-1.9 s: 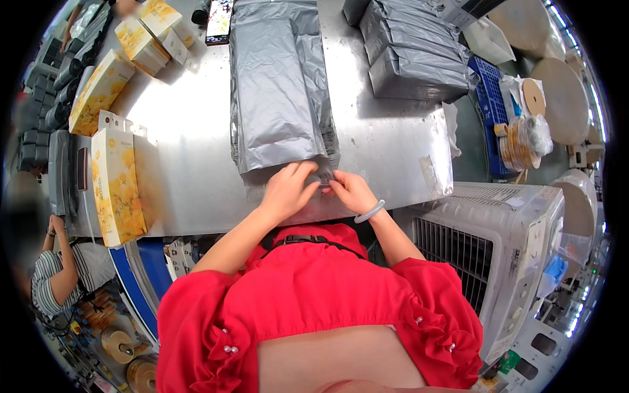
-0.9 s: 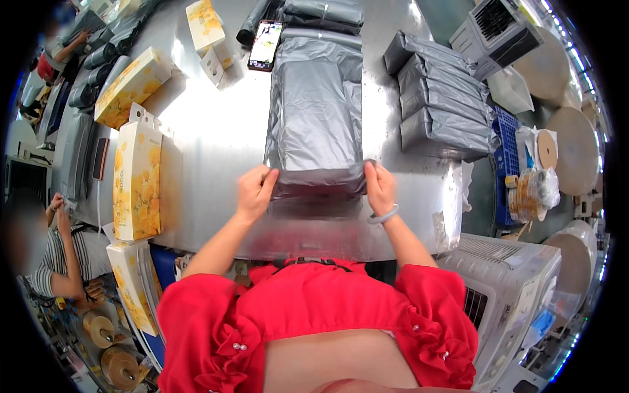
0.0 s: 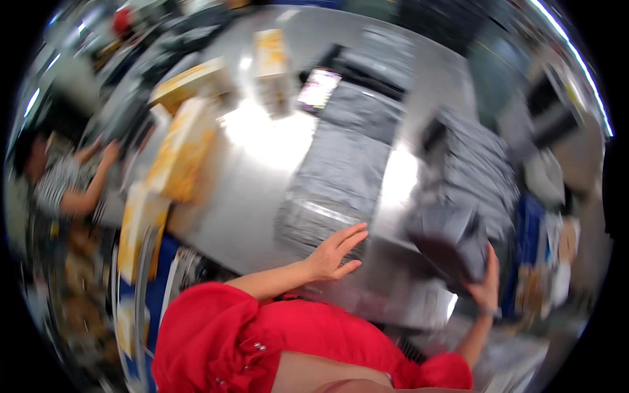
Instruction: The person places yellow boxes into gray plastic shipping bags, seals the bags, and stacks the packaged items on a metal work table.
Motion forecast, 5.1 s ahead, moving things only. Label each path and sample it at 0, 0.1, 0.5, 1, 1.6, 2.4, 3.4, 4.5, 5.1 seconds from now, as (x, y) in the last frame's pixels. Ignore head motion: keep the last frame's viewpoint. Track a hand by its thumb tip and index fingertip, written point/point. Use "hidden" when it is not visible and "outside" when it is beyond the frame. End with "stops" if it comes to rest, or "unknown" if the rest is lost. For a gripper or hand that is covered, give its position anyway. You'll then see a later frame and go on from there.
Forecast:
gray plastic shipping bag: (450, 241) (457, 243) (455, 185) (462, 183) stops
gray plastic shipping bag: (339, 177) (339, 177) (339, 177) (339, 177) (346, 159) (334, 208) (335, 192) (385, 180) (466, 215)
yellow floral box: (184, 147) (184, 147) (197, 135) (303, 223) (315, 245) (301, 282) hidden hidden hidden
yellow floral box: (141, 231) (141, 231) (141, 231) (141, 231) (141, 231) (141, 231) (141, 231) (141, 231) (222, 118)
left hand: (356, 261)/(363, 234) (301, 221)/(297, 196) (196, 155)/(178, 130) (279, 240)/(286, 221) (312, 186)/(310, 184) (279, 254)/(280, 249) (209, 312)/(212, 307) (346, 227)/(351, 197) (225, 128)/(215, 108)
right hand: (465, 278)/(481, 246) (490, 262)/(492, 233) (447, 183)/(459, 163) (343, 243)/(357, 224) (367, 206)/(368, 202) (346, 279)/(348, 278) (369, 281)/(366, 262) (398, 217)/(385, 207) (436, 223)/(455, 205)

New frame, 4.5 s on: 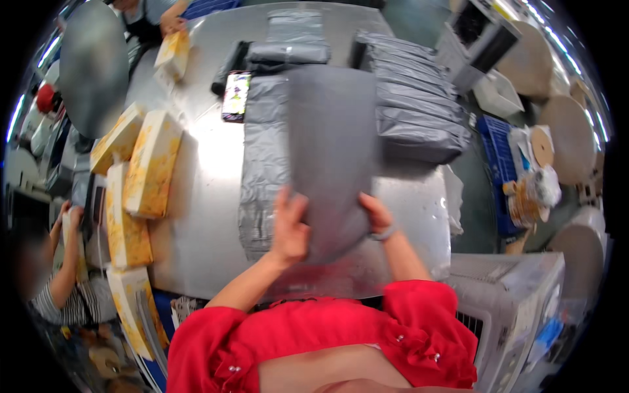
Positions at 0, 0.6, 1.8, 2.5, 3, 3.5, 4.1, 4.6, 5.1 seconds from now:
gray plastic shipping bag: (332, 162) (430, 164) stops
gray plastic shipping bag: (263, 177) (263, 177) (292, 153) (293, 211) (294, 185) (291, 190) (295, 173) (297, 165) (433, 192)
yellow floral box: (152, 162) (158, 160) (293, 259) (293, 297) hidden hidden hidden hidden hidden
yellow floral box: (133, 309) (133, 309) (133, 309) (133, 309) (133, 309) (133, 309) (133, 309) (133, 309) (145, 212)
left hand: (308, 227)/(300, 196) (163, 170)/(147, 153) (265, 192)/(264, 186) (263, 281)/(262, 276) (295, 280)/(288, 276) (230, 332)/(231, 327) (255, 216)/(249, 222) (270, 188)/(265, 169) (167, 207)/(151, 181)
right hand: (359, 195)/(343, 188) (400, 186)/(414, 161) (324, 198)/(326, 192) (331, 274)/(331, 271) (332, 268)/(336, 267) (344, 276)/(338, 260) (333, 216)/(336, 222) (326, 171)/(324, 161) (461, 206)/(462, 179)

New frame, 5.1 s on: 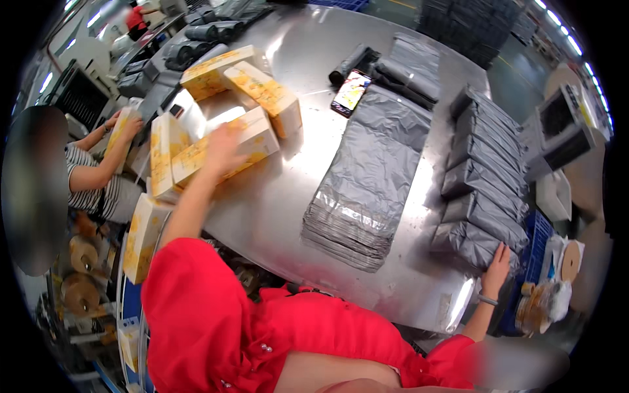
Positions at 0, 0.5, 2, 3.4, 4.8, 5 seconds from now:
gray plastic shipping bag: (364, 187) (364, 187) (369, 188) (376, 168) (483, 208) (483, 208)
yellow floral box: (226, 147) (341, 235) hidden hidden hidden hidden
yellow floral box: (144, 236) (144, 236) (144, 236) (144, 236) (339, 240) (342, 255)
left hand: (243, 155)/(241, 125) (320, 225)/(325, 207) (348, 268)/(343, 262) (332, 191)/(332, 179) (315, 217)/(317, 197) (343, 191)/(347, 186)
right hand: (491, 267)/(501, 243) (365, 247)/(379, 227) (371, 271)/(373, 274) (391, 210)/(396, 216) (404, 193)/(407, 182) (395, 215)/(393, 211)

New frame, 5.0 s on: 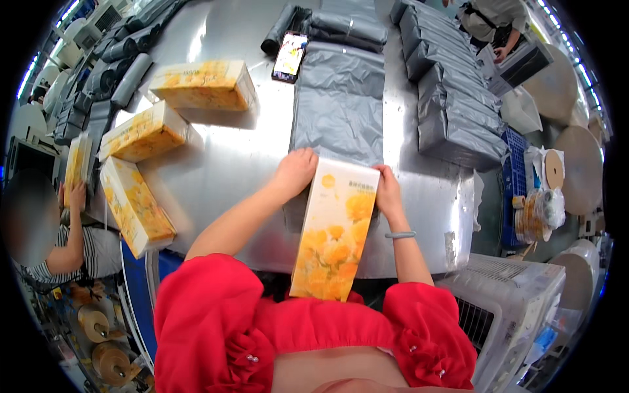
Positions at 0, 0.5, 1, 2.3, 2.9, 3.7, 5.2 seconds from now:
gray plastic shipping bag: (337, 126) (339, 132) (335, 203) (342, 163) (349, 142) (337, 128) (455, 135)
yellow floral box: (201, 85) (201, 85) (201, 85) (201, 85) (201, 85) (201, 85) (197, 41)
left hand: (313, 164)/(317, 157) (308, 165)/(305, 157) (292, 264)/(289, 260) (270, 262)/(277, 251) (308, 180)/(301, 191) (310, 151)/(306, 138) (213, 73)/(201, 58)
right hand: (375, 172)/(372, 169) (372, 176)/(375, 174) (359, 274)/(363, 273) (395, 237)/(382, 229) (400, 174)/(396, 186) (364, 138)/(364, 128) (425, 274)/(434, 266)

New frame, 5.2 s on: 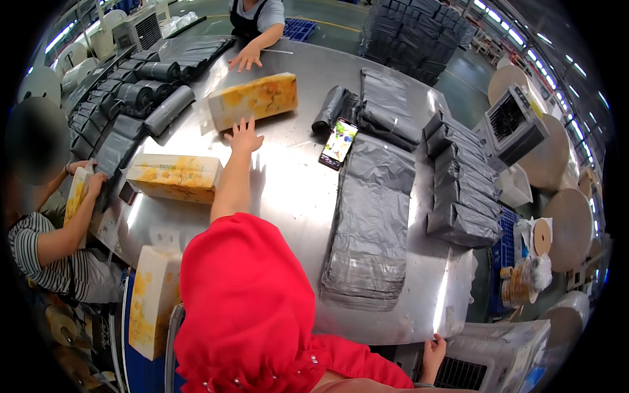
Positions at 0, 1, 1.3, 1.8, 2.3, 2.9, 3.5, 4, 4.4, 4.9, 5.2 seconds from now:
gray plastic shipping bag: (369, 236) (369, 236) (369, 236) (369, 236) (368, 218) (369, 209) (366, 224) (364, 236) (370, 230) (377, 228) (377, 237)
yellow floral box: (252, 100) (260, 41) (260, 41) hidden hidden hidden hidden hidden hidden hidden hidden
yellow floral box: (175, 177) (219, 117) (263, 88) stops
yellow floral box: (154, 298) (184, 164) (227, 109) (305, 174) (362, 306) (348, 303) (350, 302) hidden hidden hidden hidden
left hand: (260, 139)/(250, 119) (184, 171)/(175, 144) (230, 111)/(218, 97) (288, 161)/(301, 162) (344, 245)/(346, 241) (339, 233)/(340, 231) (343, 250)/(341, 247) (332, 312)/(321, 308) (397, 308)/(395, 303) (367, 305)/(364, 307) (327, 311)/(323, 313)
right hand: (427, 341)/(434, 334) (410, 299)/(413, 290) (418, 316)/(422, 308) (418, 236)/(414, 228) (402, 253)/(399, 249) (389, 256)/(391, 248) (394, 261)/(396, 258) (388, 314)/(389, 316) (396, 306)/(391, 305) (397, 307)/(394, 297) (401, 307)/(401, 296)

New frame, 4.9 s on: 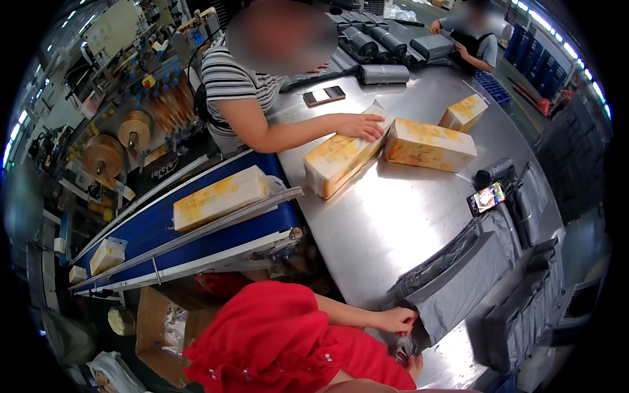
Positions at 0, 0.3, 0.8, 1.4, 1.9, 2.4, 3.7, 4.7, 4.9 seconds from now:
gray plastic shipping bag: (460, 283) (454, 289) (459, 292) (459, 290) (459, 290) (459, 290) (444, 285) (461, 275) (462, 272)
left hand: (409, 327)/(406, 327) (385, 303)/(380, 302) (375, 297)/(370, 296) (372, 298)/(367, 298) (371, 298)/(365, 298) (368, 300)/(364, 299) (359, 277)/(370, 274) (431, 282)/(426, 281) (444, 268)/(446, 258)
right hand: (411, 355)/(416, 347) (412, 359)/(419, 352) (410, 363)/(417, 356) (410, 361)/(416, 354) (409, 360)/(414, 353) (409, 359)/(412, 351) (416, 358)/(424, 348) (453, 317)/(447, 319) (464, 307)/(466, 305)

